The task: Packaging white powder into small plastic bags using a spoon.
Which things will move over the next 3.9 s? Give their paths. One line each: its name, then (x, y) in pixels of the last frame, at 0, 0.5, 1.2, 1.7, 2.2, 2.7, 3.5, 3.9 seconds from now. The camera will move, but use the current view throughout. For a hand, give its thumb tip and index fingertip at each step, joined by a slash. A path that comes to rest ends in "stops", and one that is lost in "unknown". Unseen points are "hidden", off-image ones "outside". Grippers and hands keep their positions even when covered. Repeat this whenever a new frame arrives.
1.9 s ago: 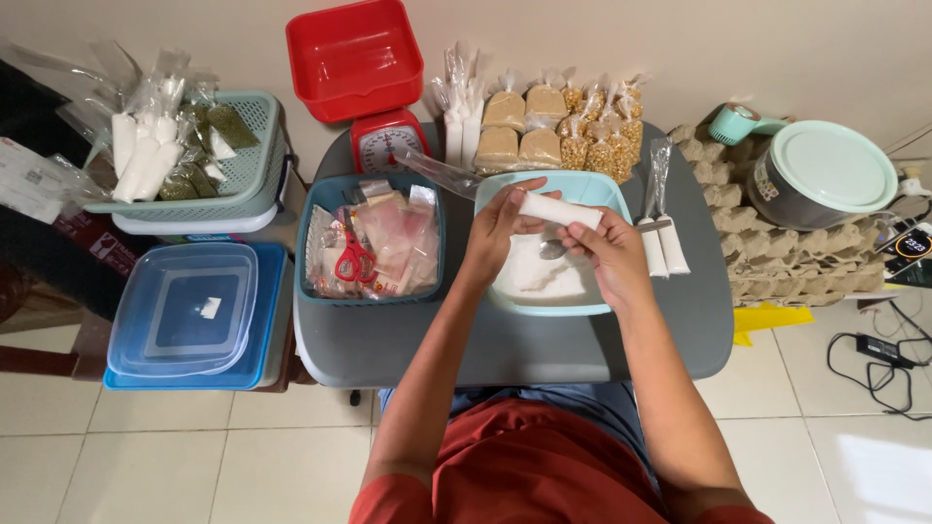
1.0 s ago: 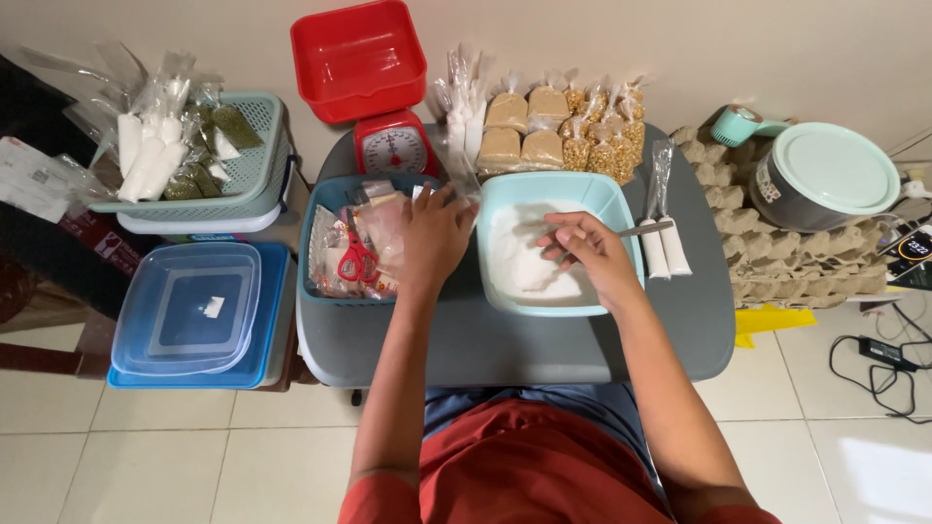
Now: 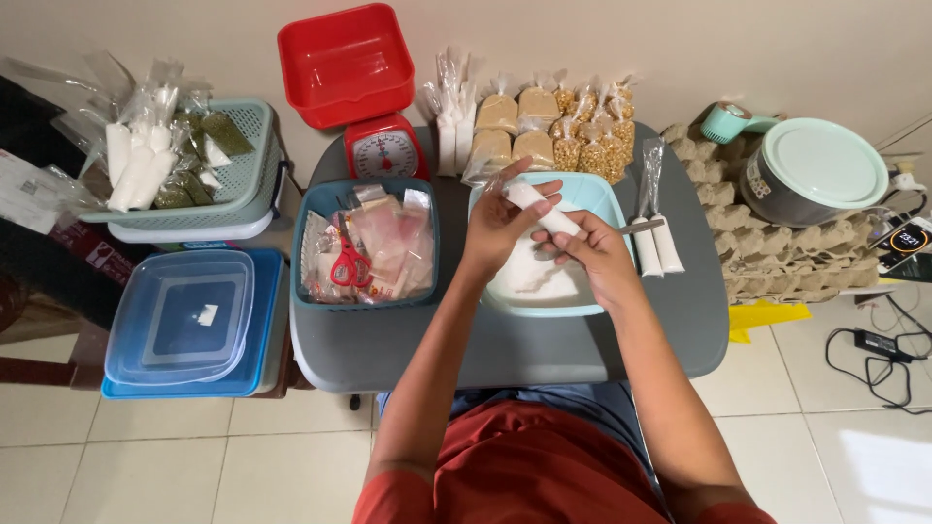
narrow clear bag of white powder: (530, 202) (520, 203) (523, 215) (497, 200) (443, 203) (459, 205) (451, 189) (454, 188)
left hand: (548, 208)/(531, 159) (540, 210)/(523, 164) (553, 223)/(543, 191) (516, 197)/(500, 168) (443, 181)/(433, 209) (463, 174)/(448, 201) (467, 192)/(448, 197) (468, 199)/(447, 181)
right hand: (555, 236)/(551, 222) (552, 233)/(549, 227) (600, 208)/(569, 207) (602, 206)/(560, 203) (584, 212)/(563, 206) (579, 214)/(561, 212) stops

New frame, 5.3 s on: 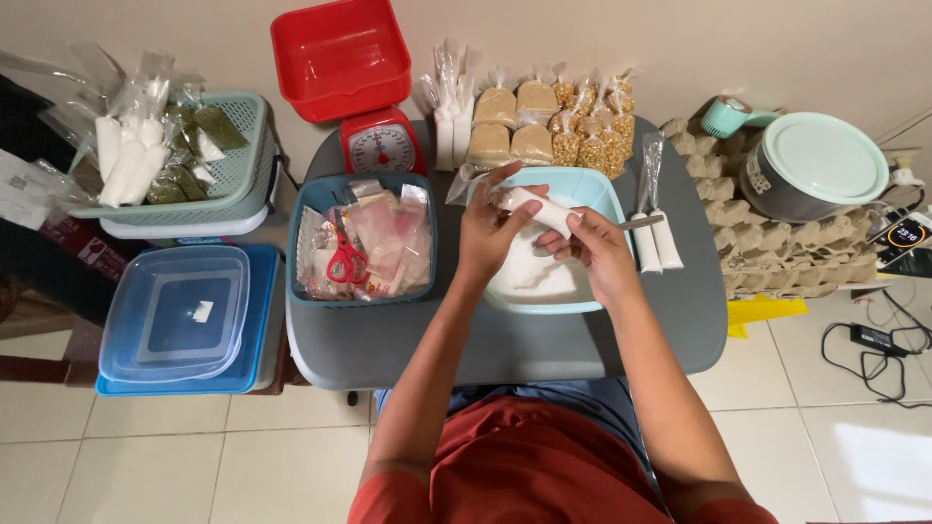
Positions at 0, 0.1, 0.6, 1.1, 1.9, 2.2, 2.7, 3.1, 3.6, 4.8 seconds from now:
narrow clear bag of white powder: (524, 202) (524, 202) (522, 208) (523, 211) (529, 205) (529, 208) (530, 208) (524, 216) (530, 222) (554, 242)
left hand: (536, 203)/(515, 163) (535, 205)/(515, 165) (533, 211)/(517, 171) (544, 217)/(522, 175) (554, 221)/(536, 179) (551, 218)/(546, 187) (528, 196)/(527, 163) (504, 174)/(539, 154) (522, 191)/(553, 202) (573, 211)/(578, 248)
right hand: (570, 216)/(554, 216) (569, 217)/(553, 212) (570, 223)/(564, 219) (588, 206)/(562, 222) (543, 237)/(547, 236) (544, 233)/(540, 239) (553, 229)/(543, 219) (531, 244)/(524, 239) (544, 232)/(533, 232) (559, 163)/(554, 162)

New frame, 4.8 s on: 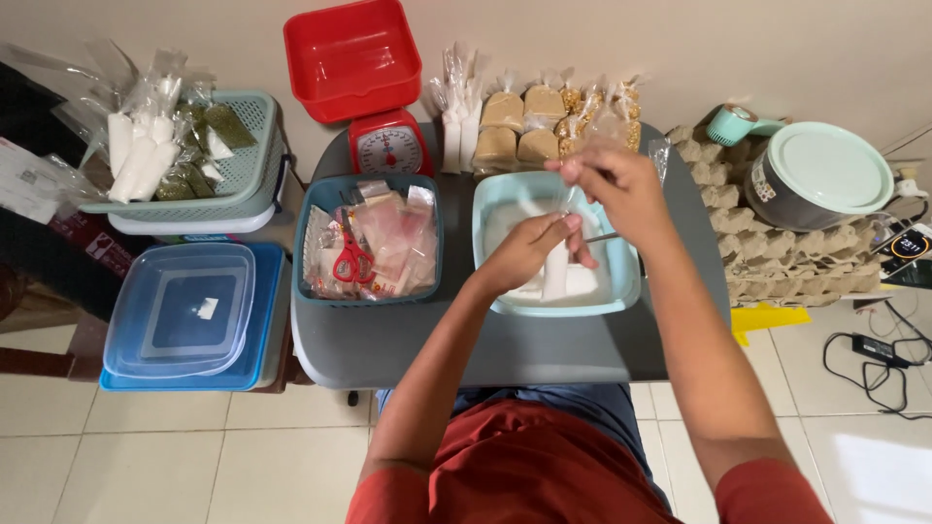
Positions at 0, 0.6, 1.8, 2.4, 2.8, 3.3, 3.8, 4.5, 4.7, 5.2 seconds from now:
narrow clear bag of white powder: (559, 245) (565, 196) (474, 212) (489, 190) (495, 180) (516, 206) (527, 208) (528, 218) (530, 218) (538, 212)
long metal spoon: (604, 237) (604, 237) (604, 237) (597, 237) (601, 246) (613, 241) (607, 242) (616, 242) (637, 235) (629, 221)
left hand: (578, 214)/(583, 251) (571, 193)/(590, 219) (488, 240)/(470, 212) (503, 194)/(500, 185) (496, 186)/(492, 179) (528, 206)/(525, 198) (530, 211)/(535, 207) (525, 216)/(530, 213) stops
right hand: (565, 166)/(560, 165) (548, 123)/(536, 124) (498, 170)/(487, 164) (629, 214)/(646, 192) (638, 236)/(638, 226) (669, 229)/(646, 234) (656, 233)/(634, 233) (673, 235)/(648, 234) (713, 237)/(686, 231) (707, 215)/(679, 212)

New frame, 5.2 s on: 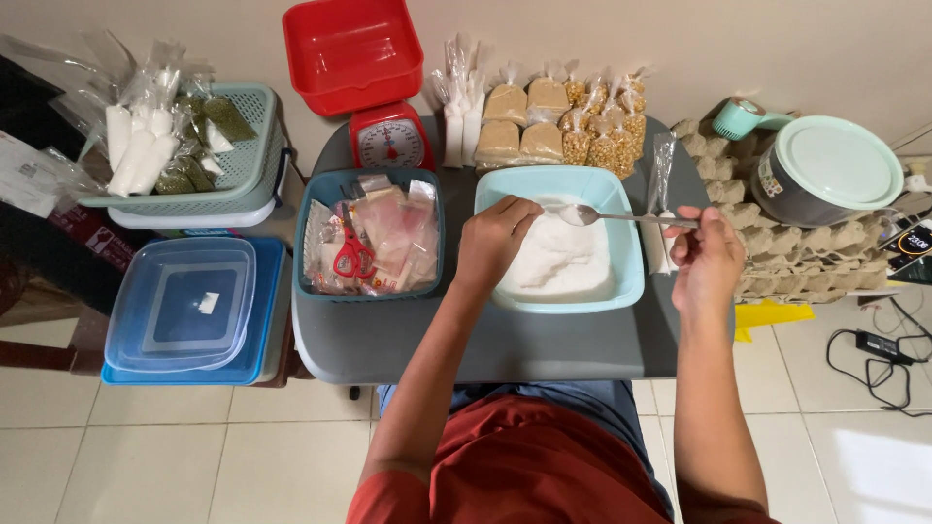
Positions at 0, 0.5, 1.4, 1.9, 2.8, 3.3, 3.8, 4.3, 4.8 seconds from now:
narrow clear bag of white powder: (542, 208) (544, 208) (509, 179) (462, 195) (465, 212) (497, 176) (522, 210) (526, 203) (529, 202)
long metal spoon: (635, 218) (621, 192) (662, 130) (591, 225) (627, 217) stops
left hand: (533, 215)/(538, 214) (538, 215)/(539, 204) (518, 174)/(517, 169) (442, 153)/(447, 152) (496, 208)/(476, 168) (517, 192)/(529, 179) (505, 164)/(518, 193) (516, 157)/(545, 180) (504, 169)/(536, 183)
right hand: (713, 212)/(686, 209) (685, 160)/(654, 169) (766, 96)/(727, 104) (643, 195)/(632, 197) (470, 186)/(475, 178) (490, 149)/(496, 140) (521, 149)/(537, 119) (551, 229)/(542, 223) (569, 221)/(563, 209)

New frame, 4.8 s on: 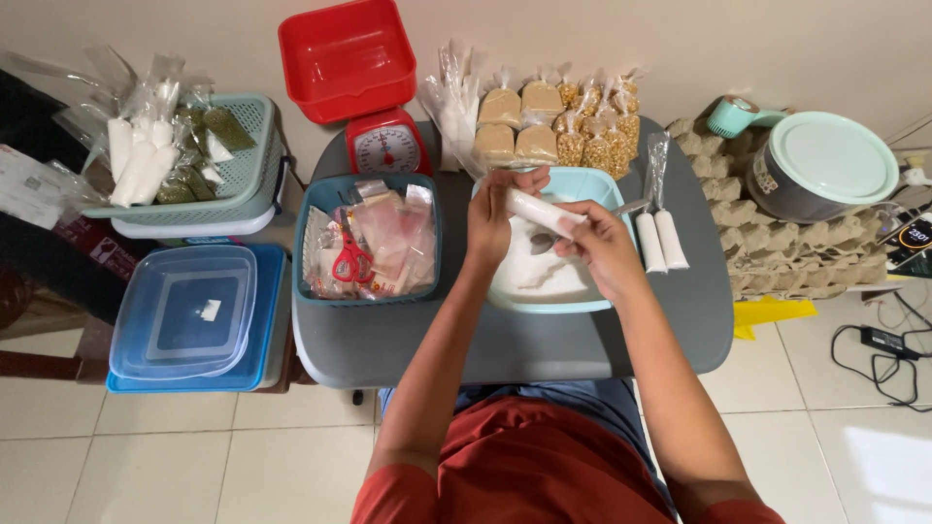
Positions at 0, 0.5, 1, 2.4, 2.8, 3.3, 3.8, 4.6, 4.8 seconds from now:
right hand: (564, 221)/(558, 210) (553, 235)/(563, 215) (541, 240)/(560, 198) (540, 237)/(553, 210) (564, 211)/(544, 213) (841, 296)/(831, 305) (735, 326)/(726, 313) (691, 336)/(682, 320) (686, 340)/(678, 323)

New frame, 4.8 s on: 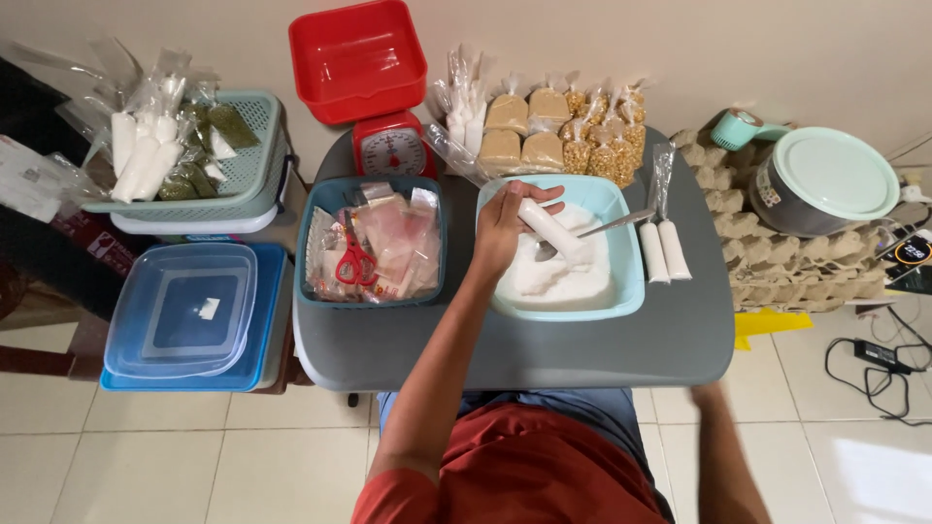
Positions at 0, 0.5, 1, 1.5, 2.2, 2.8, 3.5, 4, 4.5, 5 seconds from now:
narrow clear bag of white powder: (533, 214) (540, 218) (543, 218) (548, 220) (554, 224) stops
left hand: (515, 180)/(547, 195) (523, 185)/(553, 204) (527, 184)/(562, 189) (528, 190)/(561, 203) (540, 196)/(568, 208) (537, 190)/(569, 196) (537, 190)/(570, 193) (544, 198)/(576, 195) (541, 196)/(573, 201) (545, 199)/(578, 203)
right hand: (686, 351)/(678, 333) (668, 237)/(661, 218) (575, 248)/(570, 238) (568, 258)/(587, 236) (563, 264)/(583, 237) (568, 258)/(580, 233) (588, 237)/(573, 242) (563, 268)/(576, 242) (572, 251)/(560, 253) (560, 266)/(573, 246)

